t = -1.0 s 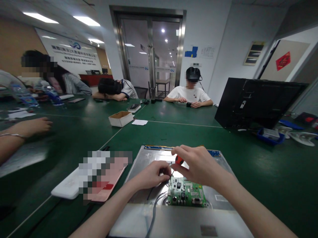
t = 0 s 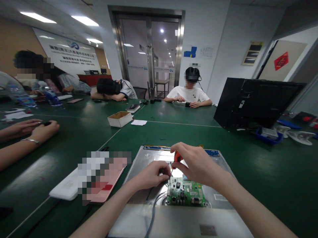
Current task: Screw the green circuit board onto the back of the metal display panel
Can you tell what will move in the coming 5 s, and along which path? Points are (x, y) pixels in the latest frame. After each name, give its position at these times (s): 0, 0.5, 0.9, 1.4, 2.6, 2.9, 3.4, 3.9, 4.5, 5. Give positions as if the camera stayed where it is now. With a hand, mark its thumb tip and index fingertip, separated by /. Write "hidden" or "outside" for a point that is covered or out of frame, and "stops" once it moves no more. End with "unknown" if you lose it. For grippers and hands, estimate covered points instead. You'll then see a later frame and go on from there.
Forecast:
right hand: (175, 163)/(171, 156) (175, 162)/(170, 154) (177, 165)/(170, 157) (176, 166)/(171, 159) (176, 167)/(171, 158) (175, 164)/(173, 157) (178, 166)/(171, 157) (173, 165)/(178, 160) stops

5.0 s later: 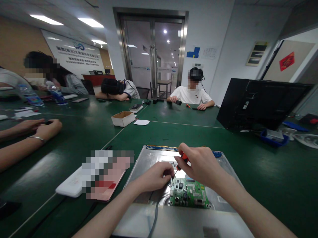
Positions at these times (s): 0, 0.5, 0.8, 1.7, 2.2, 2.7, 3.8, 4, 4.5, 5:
right hand: (179, 158)/(181, 158) (178, 162)/(179, 157) (176, 165)/(178, 161) (176, 161)/(179, 159) (177, 158)/(179, 156) (180, 160)/(178, 156) (180, 160)/(179, 155) (178, 159)/(181, 156) stops

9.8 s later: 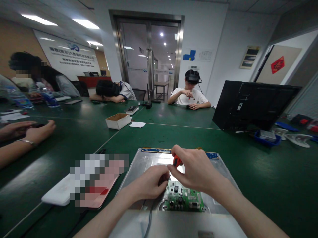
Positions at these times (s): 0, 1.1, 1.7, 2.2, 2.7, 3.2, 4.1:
orange-handled screwdriver: (176, 162) (176, 161) (176, 160) (177, 158) (175, 160) (175, 160) (175, 156)
right hand: (172, 165)/(174, 161) (173, 166)/(171, 158) (172, 163)/(172, 156) (172, 160)/(172, 154) (171, 162)/(171, 156) (171, 163)/(171, 157) (172, 157)/(170, 148)

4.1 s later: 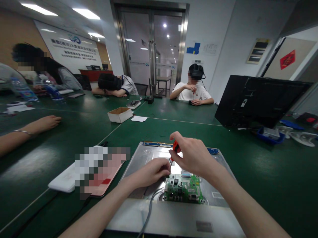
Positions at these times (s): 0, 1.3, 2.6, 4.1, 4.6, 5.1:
orange-handled screwdriver: (175, 149) (174, 152) (174, 153) (174, 152) (177, 148) (184, 143)
left hand: (169, 172)/(168, 175) (166, 175)/(168, 176) (168, 176)/(169, 175) (167, 175)/(168, 176) (166, 176)/(167, 175) (163, 164)/(168, 162)
right hand: (172, 151)/(171, 142) (173, 155)/(168, 146) (170, 154)/(170, 150) (171, 155)/(170, 147) (172, 150)/(172, 143) (179, 143)/(180, 136)

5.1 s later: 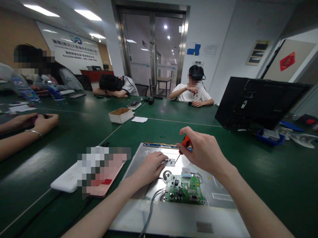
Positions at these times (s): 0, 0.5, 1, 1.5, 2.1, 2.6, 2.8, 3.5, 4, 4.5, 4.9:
orange-handled screwdriver: (185, 144) (188, 147) (194, 149) (193, 150) (189, 154) (186, 163) (184, 166) (176, 175) (175, 177) (173, 180) (172, 182)
left hand: (164, 165)/(169, 163) (162, 164)/(163, 168) (156, 175)/(167, 173) (160, 198)/(167, 198) (159, 205)/(172, 201) (161, 201)/(172, 200) (162, 202)/(172, 202) (163, 199)/(171, 199) stops
right hand: (179, 144)/(181, 137) (182, 149)/(182, 139) (186, 151)/(186, 139) (185, 153)/(186, 143) (181, 157)/(181, 147) (178, 169)/(175, 155) (176, 172)/(173, 159) (169, 183)/(164, 170) (168, 185)/(164, 174) (166, 189)/(164, 176) (171, 187)/(165, 181)

